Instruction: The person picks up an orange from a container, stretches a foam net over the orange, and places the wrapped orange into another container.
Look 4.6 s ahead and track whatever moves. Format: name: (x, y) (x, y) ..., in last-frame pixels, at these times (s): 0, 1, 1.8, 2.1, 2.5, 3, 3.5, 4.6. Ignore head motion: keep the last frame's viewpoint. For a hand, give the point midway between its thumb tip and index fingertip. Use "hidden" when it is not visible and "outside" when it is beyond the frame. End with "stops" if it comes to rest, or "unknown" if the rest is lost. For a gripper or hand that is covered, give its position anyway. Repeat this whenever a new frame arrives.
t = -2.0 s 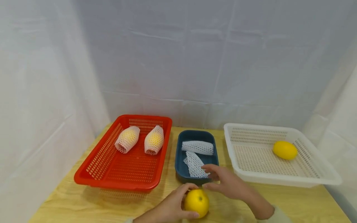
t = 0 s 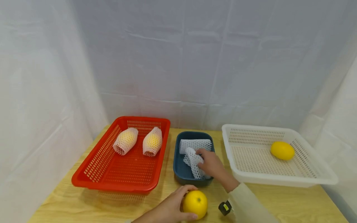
white foam net: (195, 163) (199, 171) (207, 178) (199, 194) (189, 196) (196, 181) (196, 186) (196, 198)
left hand: (192, 198) (180, 152) (185, 166) (187, 171) (187, 174) (179, 168) (184, 181) (180, 195)
right hand: (192, 157) (196, 162) (206, 151) (200, 158) (191, 174) (196, 174) (198, 173) (201, 192)

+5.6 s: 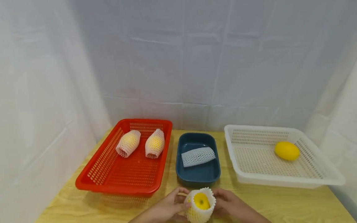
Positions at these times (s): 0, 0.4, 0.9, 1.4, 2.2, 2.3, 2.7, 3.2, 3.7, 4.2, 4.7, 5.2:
yellow orange: (200, 206) (200, 207) (199, 194) (197, 184) (195, 179) (195, 179) (194, 178) (197, 180) stops
white foam net: (200, 208) (200, 208) (199, 192) (198, 179) (196, 179) (196, 179) (195, 178) (199, 178) (200, 179) (199, 179) (200, 180) (199, 182)
left hand: (186, 196) (186, 196) (185, 183) (183, 168) stops
right hand: (204, 197) (203, 195) (203, 182) (202, 172) (200, 170) (200, 170) (198, 168) (201, 169) (202, 168) (200, 165) stops

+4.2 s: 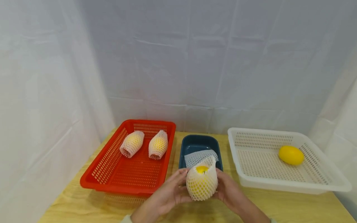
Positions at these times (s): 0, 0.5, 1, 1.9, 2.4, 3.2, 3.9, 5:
white foam net: (202, 181) (203, 182) (202, 184) (201, 187) (201, 189) (198, 185) (198, 181) (202, 184)

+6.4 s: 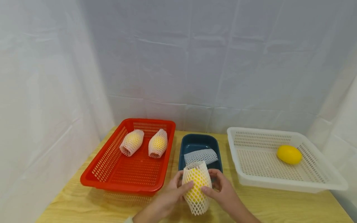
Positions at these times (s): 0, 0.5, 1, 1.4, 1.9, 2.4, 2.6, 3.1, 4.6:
yellow orange: (197, 185) (200, 186) (200, 187) (199, 186) (197, 188) (175, 161) (156, 150) (127, 139) (123, 160)
white foam net: (197, 188) (201, 188) (201, 189) (200, 187) (197, 190) (176, 162) (156, 150) (128, 140) (125, 162)
left hand: (186, 173) (189, 175) (189, 177) (187, 175) (189, 175) (165, 150) (149, 140) (129, 132) (123, 152)
right hand: (198, 174) (202, 176) (203, 174) (201, 175) (198, 174) (190, 159) (172, 158) (149, 164) unknown

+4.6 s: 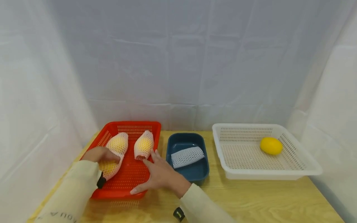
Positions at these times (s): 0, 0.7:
left hand: (108, 156) (110, 146)

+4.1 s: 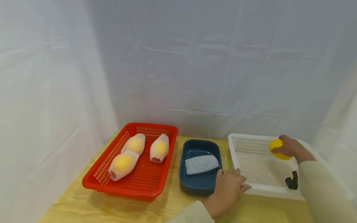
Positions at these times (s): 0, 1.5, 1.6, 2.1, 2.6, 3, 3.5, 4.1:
yellow orange: (281, 149) (213, 180) (210, 183) (201, 205) (200, 208) (199, 209) stops
left hand: (241, 181) (207, 170) (204, 172) (196, 195) (193, 198) (193, 198) stops
right hand: (269, 144) (210, 174) (206, 177) (197, 198) (195, 200) (195, 200) (201, 182) (193, 160)

